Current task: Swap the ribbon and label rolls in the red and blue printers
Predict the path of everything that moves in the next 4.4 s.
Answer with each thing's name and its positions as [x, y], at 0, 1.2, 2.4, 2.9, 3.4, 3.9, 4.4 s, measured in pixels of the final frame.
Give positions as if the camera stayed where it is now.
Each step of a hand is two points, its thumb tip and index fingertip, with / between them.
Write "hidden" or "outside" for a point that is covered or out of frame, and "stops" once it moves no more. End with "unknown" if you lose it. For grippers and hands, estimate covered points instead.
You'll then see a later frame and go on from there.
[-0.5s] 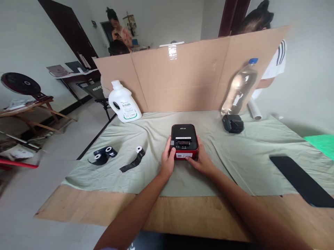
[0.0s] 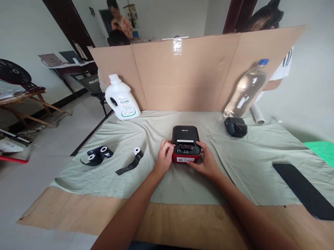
red and black printer: [186, 144] [183, 146] [170, 154] [167, 153] [169, 148] [170, 146] [174, 144]
white label roll with black tail: [138, 153] [138, 153] [138, 153] [138, 153] [138, 153] [139, 154] [129, 135]
thin black ribbon roll: hidden hidden hidden [180, 134] [121, 145] stops
left hand: [171, 145]/[174, 150] [170, 149]/[175, 147] [169, 151]/[175, 149] [170, 150]/[175, 149] [172, 149]/[177, 147] [174, 149]/[178, 147] [172, 153]/[174, 155]
right hand: [189, 161]/[196, 142] [188, 161]/[196, 139] [186, 133]/[181, 135] [181, 139]/[179, 137] [120, 143]/[121, 139] [136, 155]/[140, 151] [131, 143]/[134, 133]

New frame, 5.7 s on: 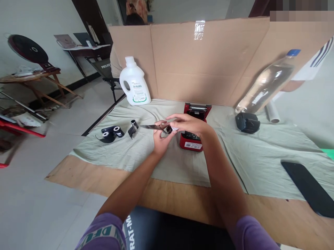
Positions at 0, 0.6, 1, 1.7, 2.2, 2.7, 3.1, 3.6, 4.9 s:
red and black printer: [193, 135] [193, 135] [193, 135] [194, 125] [197, 132] [195, 131] [196, 130] [196, 130] [196, 133]
white label roll with black tail: [171, 128] [176, 131] [181, 133] [197, 126] [196, 129] hidden hidden hidden hidden
left hand: [175, 130]/[170, 125] [179, 133]/[174, 125] [176, 134]/[178, 128] [190, 145]/[191, 136] [190, 143]/[195, 139] [190, 144]/[195, 143] [190, 140]/[188, 133] [190, 140]/[185, 129] [191, 145]/[187, 128]
right hand: [170, 126]/[165, 121] [179, 134]/[170, 125] [186, 130]/[178, 120] [202, 125]/[198, 124] [195, 126]/[193, 127] [209, 114]/[207, 113] [206, 128]/[204, 118] [206, 131]/[204, 120] [209, 129]/[206, 123]

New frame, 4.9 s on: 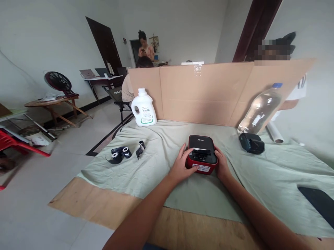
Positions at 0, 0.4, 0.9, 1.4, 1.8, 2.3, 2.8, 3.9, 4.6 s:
red and black printer: [202, 154] [203, 154] [163, 131] [150, 128] stops
dark blue printer: [252, 144] [252, 144] [252, 144] [252, 144] [252, 144] [252, 144] [246, 141] [202, 152] [201, 154]
left hand: [198, 167]/[193, 149] [199, 168]/[199, 153] [154, 140]/[155, 134] [142, 132]/[142, 128] [149, 134]/[148, 124] [219, 198]/[220, 180] [219, 200]/[220, 182] [203, 168]/[205, 167] [195, 149]/[194, 148]
right hand: [214, 150]/[211, 144] [209, 166]/[212, 151] [162, 140]/[167, 127] [150, 134]/[153, 124] [190, 156]/[188, 153] [248, 160]/[265, 156] [238, 144]/[257, 135] [209, 147]/[215, 142] [212, 148]/[208, 149]

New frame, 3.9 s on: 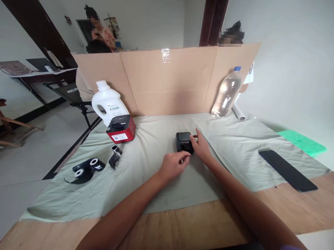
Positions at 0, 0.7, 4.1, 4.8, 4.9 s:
left hand: [187, 159]/[189, 157] [177, 141]/[176, 140] unknown
right hand: [190, 136]/[195, 130] [193, 136]/[190, 138] [195, 137]/[193, 136] stops

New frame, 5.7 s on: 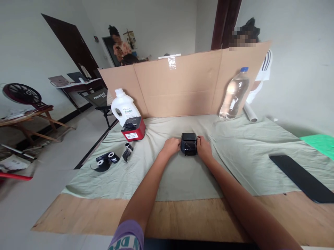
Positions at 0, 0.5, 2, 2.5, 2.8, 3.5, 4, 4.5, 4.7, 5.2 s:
thin black ribbon roll: [128, 148] [128, 148] [128, 148] [128, 146] [127, 146] [127, 144] [173, 132] [185, 135] stops
white label roll with black tail: hidden hidden [185, 134] [137, 143] [139, 146] stops
left hand: [178, 144]/[180, 145] [178, 140]/[182, 134] [183, 138]/[184, 133] [142, 143]/[140, 143] [143, 144]/[138, 144] [130, 143]/[129, 141] [172, 133]/[167, 127] [184, 143]/[180, 133] [185, 144]/[184, 138] [185, 145]/[186, 140]
right hand: [198, 138]/[197, 137] [198, 139]/[197, 137] [197, 140]/[196, 136] [198, 141]/[195, 136] [198, 140]/[195, 136] [197, 140]/[195, 136] [187, 127]/[185, 130] [187, 136]/[181, 133] stops

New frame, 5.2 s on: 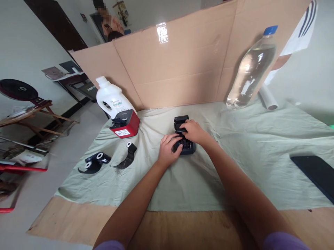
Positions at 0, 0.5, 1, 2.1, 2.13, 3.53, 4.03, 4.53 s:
dark blue printer: [185, 141] [184, 142] [184, 139] [184, 140] [184, 141] [241, 118] [238, 117] [238, 117]
left hand: [181, 144]/[182, 139] [183, 146]/[184, 139] [182, 146]/[183, 140] [177, 140]/[179, 140] [177, 140]/[179, 140] [239, 129]/[241, 118] [185, 128]/[186, 118] [114, 126]/[113, 124]
right hand: [184, 132]/[180, 130] [184, 133]/[181, 131] [185, 122]/[183, 117] [185, 137]/[187, 130] [185, 136]/[187, 130] [241, 126]/[246, 114] unknown

